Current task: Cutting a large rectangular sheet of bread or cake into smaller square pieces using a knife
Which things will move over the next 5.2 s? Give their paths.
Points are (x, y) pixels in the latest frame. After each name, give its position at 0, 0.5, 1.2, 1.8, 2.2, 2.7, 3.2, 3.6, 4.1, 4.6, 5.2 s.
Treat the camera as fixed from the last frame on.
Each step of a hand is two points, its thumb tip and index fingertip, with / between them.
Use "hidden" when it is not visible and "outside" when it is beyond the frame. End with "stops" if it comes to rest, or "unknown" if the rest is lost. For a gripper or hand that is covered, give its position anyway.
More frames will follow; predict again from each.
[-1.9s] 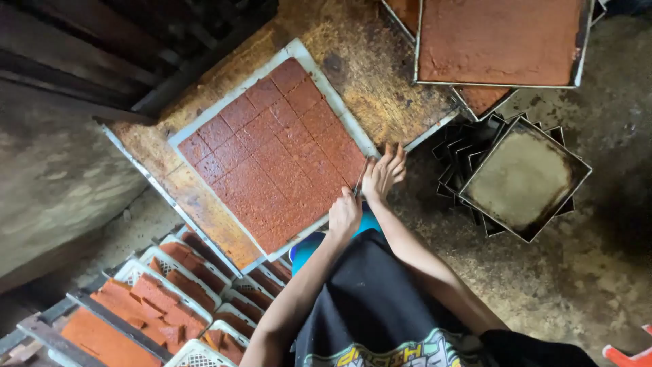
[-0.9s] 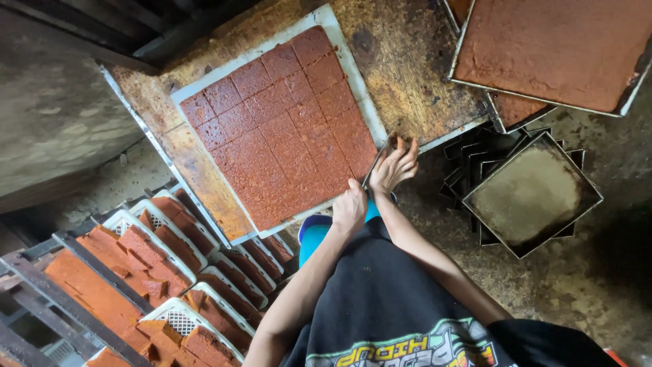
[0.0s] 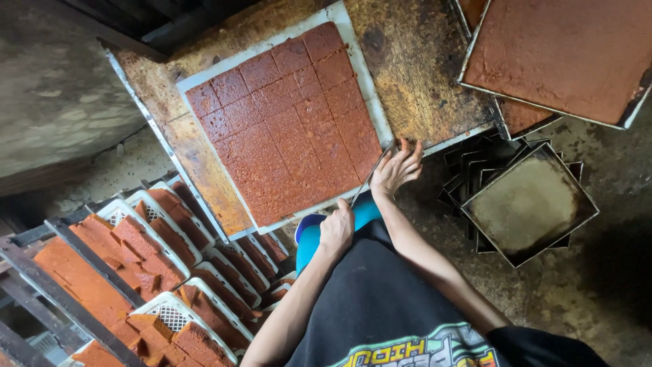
long kitchen knife: (367, 179) (360, 186) (352, 197) (328, 170) (351, 145) (364, 148) (360, 160) (360, 161) (355, 168) (348, 178) (342, 188)
left hand: (346, 213)/(343, 211) (338, 218)/(336, 213) (331, 229)/(329, 227) (323, 201)/(311, 202) (345, 169)/(335, 172) (365, 158)/(354, 162) (349, 181)/(339, 183) (345, 185)/(340, 184) (339, 196)/(329, 195) (330, 207)/(325, 207) (328, 218)/(321, 220)
right hand: (388, 151)/(404, 139) (389, 150)/(404, 137) (390, 150)/(406, 138) (390, 153)/(410, 141) (385, 161)/(388, 158) (365, 155)/(373, 137) (367, 155)/(375, 135) (364, 157)/(377, 137) (364, 154)/(375, 134) (359, 154)/(372, 132) (356, 166)/(371, 146)

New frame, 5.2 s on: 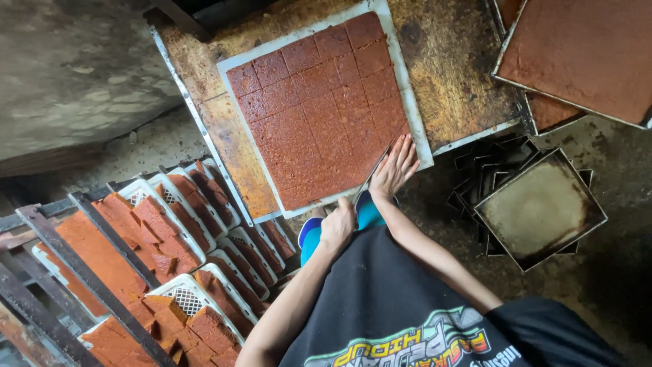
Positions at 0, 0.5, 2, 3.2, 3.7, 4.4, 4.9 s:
long kitchen knife: (368, 178) (362, 186) (353, 194) (362, 151) (385, 112) (382, 123) (376, 132)
left hand: (352, 208)/(345, 209) (338, 218)/(339, 216) (332, 224)/(330, 222) (350, 181)/(338, 179) (384, 126)/(368, 123) (367, 145)/(359, 144) (357, 160)/(348, 146)
right hand: (387, 155)/(403, 136) (386, 155)/(401, 136) (384, 155)/(399, 136) (378, 153)/(402, 137) (386, 129)/(394, 104) (386, 124)/(398, 101) (387, 124)/(398, 99)

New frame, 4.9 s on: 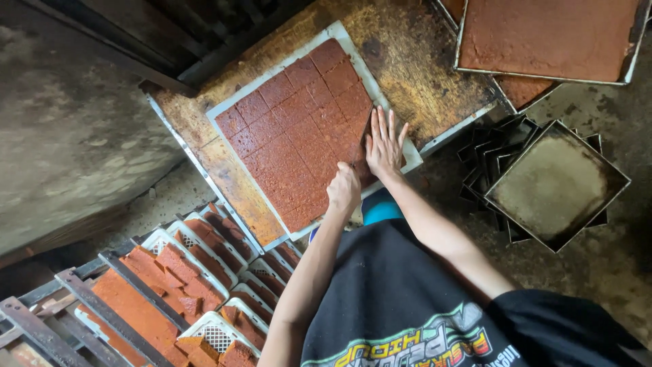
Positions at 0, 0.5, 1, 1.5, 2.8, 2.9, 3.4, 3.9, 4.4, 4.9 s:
long kitchen knife: (362, 144) (358, 150) (355, 160) (352, 168) (342, 197) (339, 201) (332, 213) (329, 218) (331, 209) (347, 130)
left hand: (350, 173)/(338, 162) (343, 185)/(336, 178) (342, 193)/(336, 190) (340, 199)/(338, 200) (333, 222)/(326, 225) (330, 229)/(323, 232) (323, 243)/(316, 242) (320, 246)/(314, 248) (321, 243)/(315, 247) (341, 164)/(331, 165)
right hand: (368, 134)/(372, 109) (360, 153)/(365, 126) (352, 164)/(361, 141) (351, 170)/(360, 148) (346, 177)/(355, 156) (346, 177)/(354, 156) (344, 176)/(353, 154) (345, 176)/(354, 154) (345, 176)/(354, 154) (363, 117)/(371, 96)

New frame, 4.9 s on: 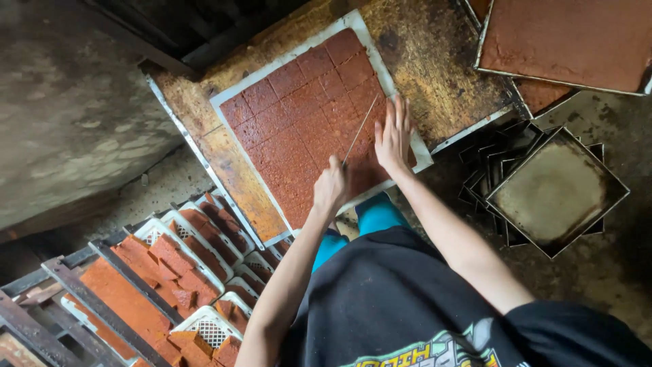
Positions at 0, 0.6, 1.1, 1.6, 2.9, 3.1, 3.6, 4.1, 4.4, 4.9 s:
long kitchen knife: (360, 131) (371, 87) (373, 83) (369, 96) (361, 117) (360, 124) (352, 142) (349, 150) (349, 148) (345, 162)
left hand: (352, 167)/(340, 167) (368, 111)/(356, 116) (366, 112)/(357, 118) (356, 124)/(347, 119) (344, 154)/(336, 149) (343, 157)/(334, 151) (343, 167)/(331, 162) (340, 175)/(332, 176) (344, 170)/(332, 177) (337, 191)/(321, 183)
right hand: (377, 120)/(387, 98) (366, 110)/(373, 85) (366, 110)/(373, 87) (369, 108)/(376, 83) (354, 146)/(361, 119) (352, 142)/(361, 117) (354, 143)/(361, 116) (347, 162)/(353, 136) (343, 170)/(350, 148) (345, 173)/(350, 149)

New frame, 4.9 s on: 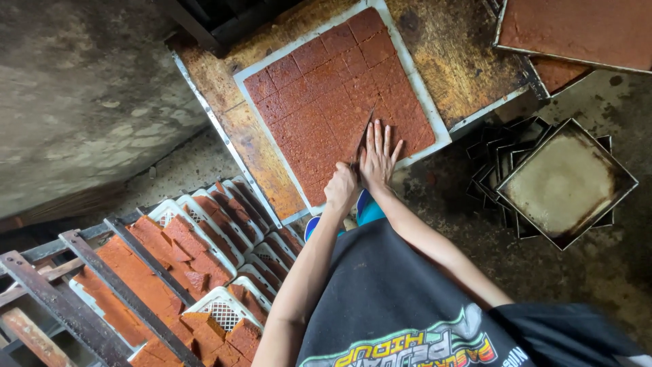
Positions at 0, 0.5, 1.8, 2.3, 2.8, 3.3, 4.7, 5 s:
long kitchen knife: (362, 141) (358, 149) (340, 183) (329, 201) (323, 219) (329, 202) (371, 48) (377, 41)
left hand: (353, 170)/(338, 162) (348, 176)/(337, 174) (328, 214)/(318, 213) (316, 234)/(312, 235) (309, 254)/(306, 254) (319, 235)/(312, 234) (366, 78)/(355, 82) (378, 54)/(366, 61)
right hand: (363, 148)/(370, 122) (355, 159)/(364, 134) (348, 164)/(355, 141) (347, 162)/(354, 139) (347, 163)/(354, 140) (348, 164)/(356, 141) (381, 58)/(392, 33) (376, 52)/(385, 29)

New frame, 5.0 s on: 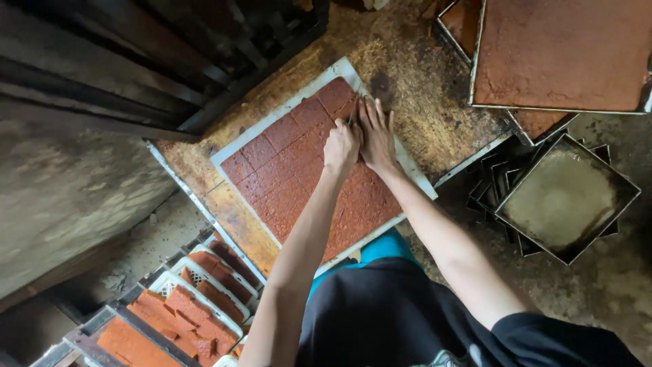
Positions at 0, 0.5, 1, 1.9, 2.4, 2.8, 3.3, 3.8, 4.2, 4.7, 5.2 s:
long kitchen knife: (354, 110) (352, 119) (350, 123) (350, 139) (345, 152) (342, 161) (340, 169) (336, 186) (335, 184) (331, 196) (327, 214)
left hand: (356, 124)/(345, 129) (348, 139)/(335, 131) (346, 145)/(330, 142) (341, 172)/(327, 166) (335, 181)/(324, 175) (333, 188)/(327, 188) (331, 199)/(319, 191) (328, 214)/(314, 205) (324, 216)/(315, 209) (322, 228)/(314, 225) (316, 242)/(309, 238)
right hand: (353, 125)/(359, 101) (354, 126)/(357, 101) (355, 123)/(358, 100) (350, 155)/(354, 127) (344, 200)/(340, 169) (345, 201)/(340, 170) (336, 194)/(340, 168) (336, 195)/(339, 168) (334, 236)/(330, 213) (338, 236)/(327, 214) (327, 235)/(328, 210)

